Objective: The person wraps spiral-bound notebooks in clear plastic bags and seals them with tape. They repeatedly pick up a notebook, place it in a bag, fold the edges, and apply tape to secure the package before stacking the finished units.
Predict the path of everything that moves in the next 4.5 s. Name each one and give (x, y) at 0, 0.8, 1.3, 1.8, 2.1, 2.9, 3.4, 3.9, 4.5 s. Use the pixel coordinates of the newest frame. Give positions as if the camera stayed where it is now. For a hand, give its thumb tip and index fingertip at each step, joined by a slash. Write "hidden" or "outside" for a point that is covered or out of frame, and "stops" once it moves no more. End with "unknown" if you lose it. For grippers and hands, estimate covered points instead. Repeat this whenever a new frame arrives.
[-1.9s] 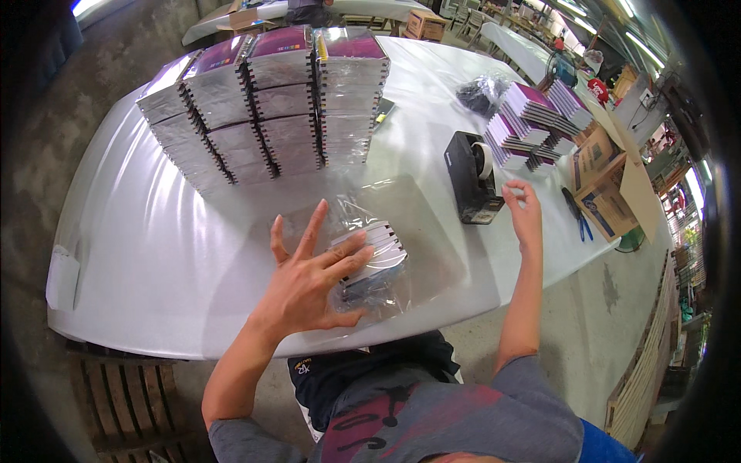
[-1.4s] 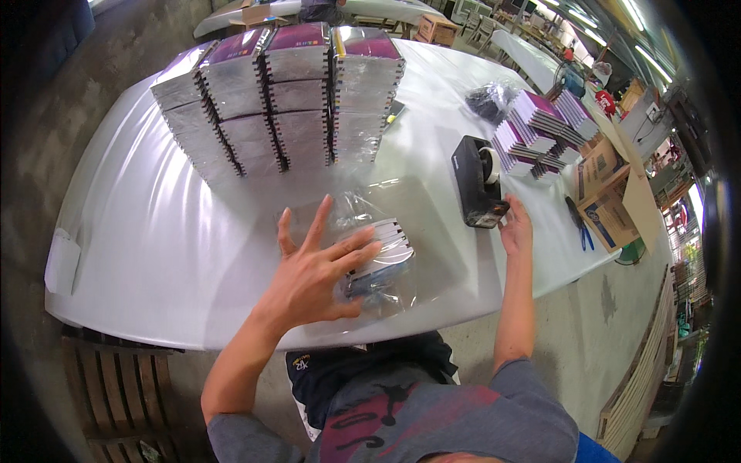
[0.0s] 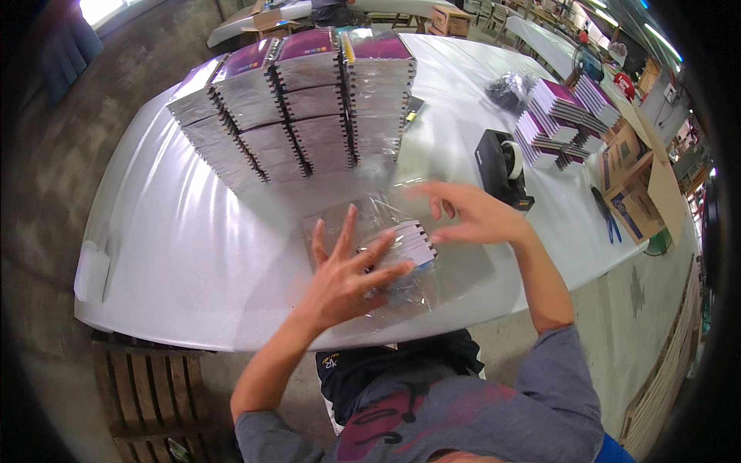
left hand: (383, 294)/(406, 271) (400, 242)/(388, 230) (393, 246)/(377, 200) (395, 278)/(404, 253) (398, 278)/(406, 255) (398, 279)/(406, 254) (398, 279)/(401, 244) (392, 283)/(402, 248) (391, 289)/(400, 249)
right hand: (437, 251)/(413, 201) (403, 235)/(398, 219) (408, 236)/(407, 233) (476, 243)/(463, 227) (525, 185)/(523, 190) (531, 226)/(532, 228) (432, 252)/(419, 275) (410, 269)/(398, 291) (401, 277)/(395, 298)

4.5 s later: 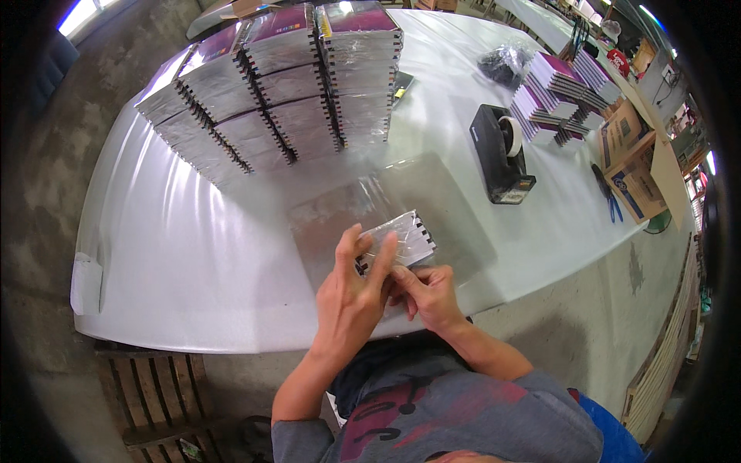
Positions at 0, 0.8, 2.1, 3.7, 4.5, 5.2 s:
left hand: (385, 282)/(393, 240) (394, 292)/(366, 208) (368, 322)/(347, 287) (346, 330)/(391, 280) (339, 337)/(391, 285) (350, 325)/(392, 274)
right hand: (396, 269)/(390, 291) (410, 303)/(382, 256) (417, 308)/(402, 269) (519, 164)/(515, 171) (457, 236)/(445, 195) (413, 287)/(388, 279)

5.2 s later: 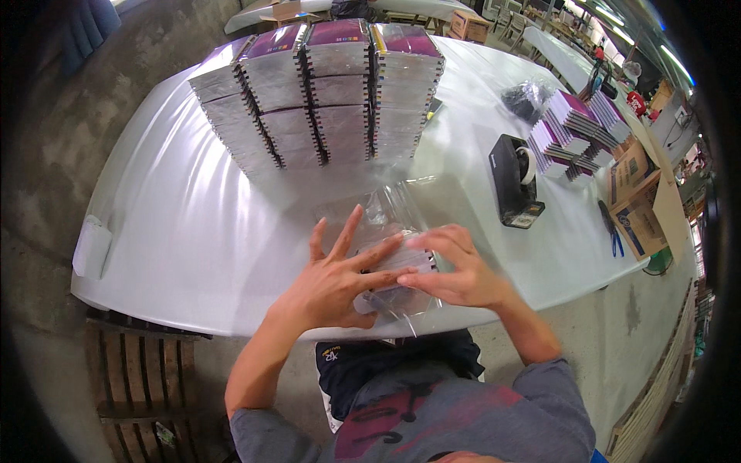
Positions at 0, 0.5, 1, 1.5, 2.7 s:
left hand: (361, 318)/(409, 272) (403, 247)/(397, 237) (404, 263)/(340, 192) (400, 256)/(342, 186) (388, 278)/(375, 215)
right hand: (426, 287)/(407, 273) (405, 271)/(422, 191) (421, 242)/(398, 217) (398, 203)/(387, 178) (403, 247)/(395, 245)

